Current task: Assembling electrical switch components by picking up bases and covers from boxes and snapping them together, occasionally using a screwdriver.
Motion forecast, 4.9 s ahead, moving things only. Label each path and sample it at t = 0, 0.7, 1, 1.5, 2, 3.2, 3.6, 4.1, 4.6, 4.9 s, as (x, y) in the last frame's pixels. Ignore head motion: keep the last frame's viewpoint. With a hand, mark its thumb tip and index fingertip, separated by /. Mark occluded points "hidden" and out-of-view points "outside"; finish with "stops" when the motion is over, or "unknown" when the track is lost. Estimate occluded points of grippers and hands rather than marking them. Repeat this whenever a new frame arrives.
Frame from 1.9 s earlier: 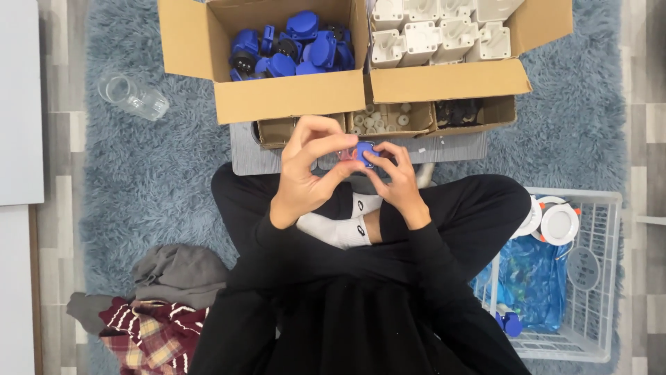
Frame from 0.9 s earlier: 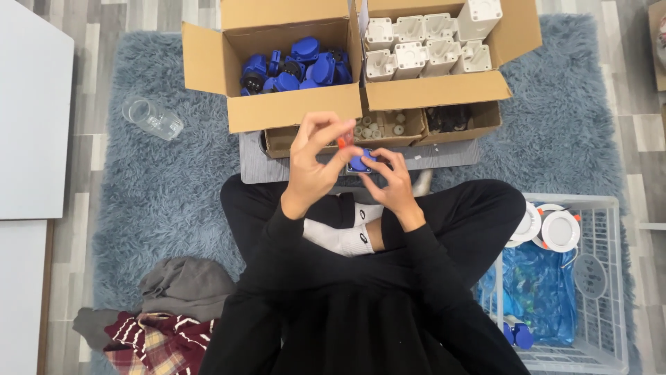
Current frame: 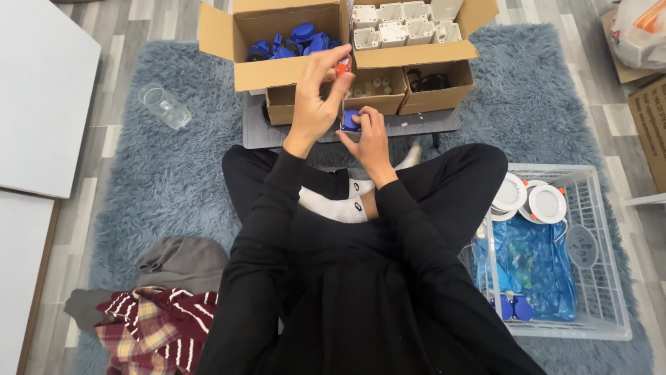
left hand: (351, 78)/(350, 50) (355, 77)/(355, 48) (344, 70)/(352, 44) (351, 72)/(355, 44) (353, 68)/(350, 39) (350, 68)/(348, 39) (346, 64)/(348, 37) (353, 69)/(350, 38) (355, 69)/(352, 40) (363, 74)/(357, 42)

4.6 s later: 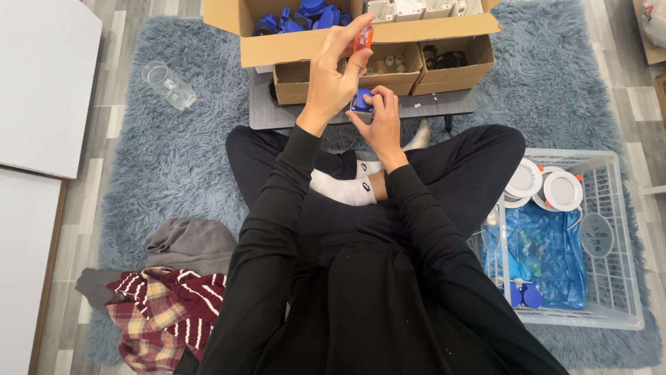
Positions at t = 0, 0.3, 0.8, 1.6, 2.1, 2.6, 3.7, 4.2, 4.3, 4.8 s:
orange-handled screwdriver: (362, 50) (363, 54) (362, 62) (361, 52) (367, 60) (364, 64) (379, 228) stops
left hand: (371, 53)/(371, 20) (380, 57)/(375, 22) (367, 48)/(373, 22) (378, 55)/(371, 17) (369, 54)/(376, 22) (369, 49)/(373, 18) (339, 197)/(333, 193) (247, 183)/(246, 184) (251, 196)/(252, 196) (251, 197)/(253, 197)

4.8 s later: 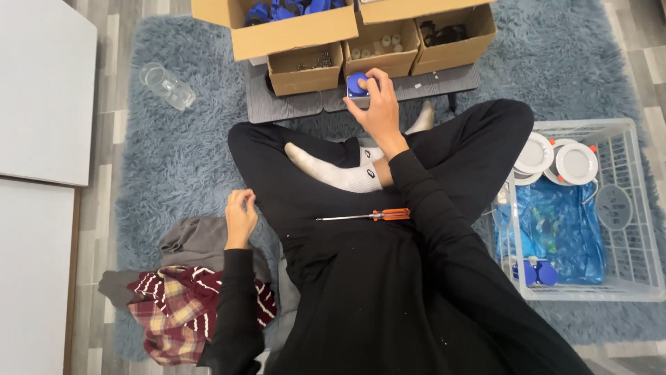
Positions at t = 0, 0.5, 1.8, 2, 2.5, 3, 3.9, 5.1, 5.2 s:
white socket with blue cover: (357, 86) (357, 89) (352, 199) (357, 202) (363, 214) (372, 216) (367, 220) (377, 215) (377, 214)
left hand: (254, 195)/(255, 195) (246, 182)/(247, 180) (352, 206)/(345, 173) (358, 210)/(350, 175) (347, 206)/(363, 187) (367, 226)/(368, 188) (364, 219)/(366, 193) (380, 240)/(375, 195) (380, 239)/(374, 189)
right hand: (344, 98)/(361, 86) (344, 100)/(361, 89) (356, 223)/(362, 179) (361, 227)/(367, 181) (369, 232)/(366, 203) (372, 240)/(370, 206) (372, 244)/(368, 212) (381, 223)/(379, 190) (377, 227)/(376, 193)

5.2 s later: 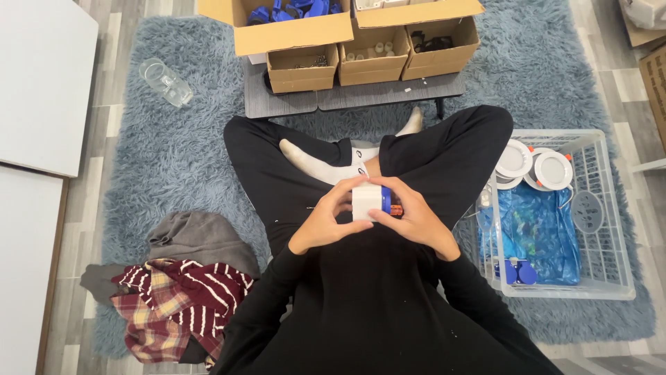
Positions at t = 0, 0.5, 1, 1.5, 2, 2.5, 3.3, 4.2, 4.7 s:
white socket with blue cover: (370, 202) (364, 201) (368, 203) (366, 200) (372, 199) (387, 209) (545, 273) stops
left hand: (373, 227)/(369, 178) (360, 209)/(365, 181) (364, 220)/(368, 183) (371, 224)/(367, 187) (361, 206)/(366, 179) (384, 229)/(387, 196) (378, 227)/(384, 214) (388, 262)/(394, 253) (429, 317)/(435, 320)
right hand: (370, 215)/(371, 181) (375, 238)/(380, 199) (396, 324)/(398, 324) (385, 206)/(379, 174) (378, 218)/(377, 185) (394, 210)/(389, 190) (542, 273)/(543, 261) (530, 265)/(537, 262) (502, 187)/(512, 175)

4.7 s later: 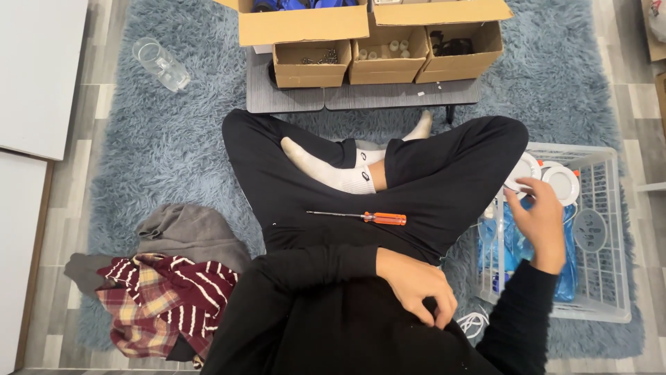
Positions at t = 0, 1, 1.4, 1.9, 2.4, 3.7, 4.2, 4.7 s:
orange-handled screwdriver: (364, 217) (371, 217) (357, 202) (376, 202) (357, 234) (357, 237) (360, 232) (359, 214)
left hand: (428, 325)/(434, 328) (370, 224)/(367, 214) (360, 210)/(359, 197) (301, 135)/(297, 126) (285, 103)/(259, 86) (278, 100)/(267, 111) (318, 92)/(315, 99) (317, 118)/(312, 130)
right hand: (508, 194)/(520, 182) (380, 186)/(381, 184) (363, 211)/(368, 200) (389, 215)/(395, 206) (366, 240)/(373, 230) (367, 242)/(368, 239) (367, 239)/(367, 233) (367, 224)/(368, 221)

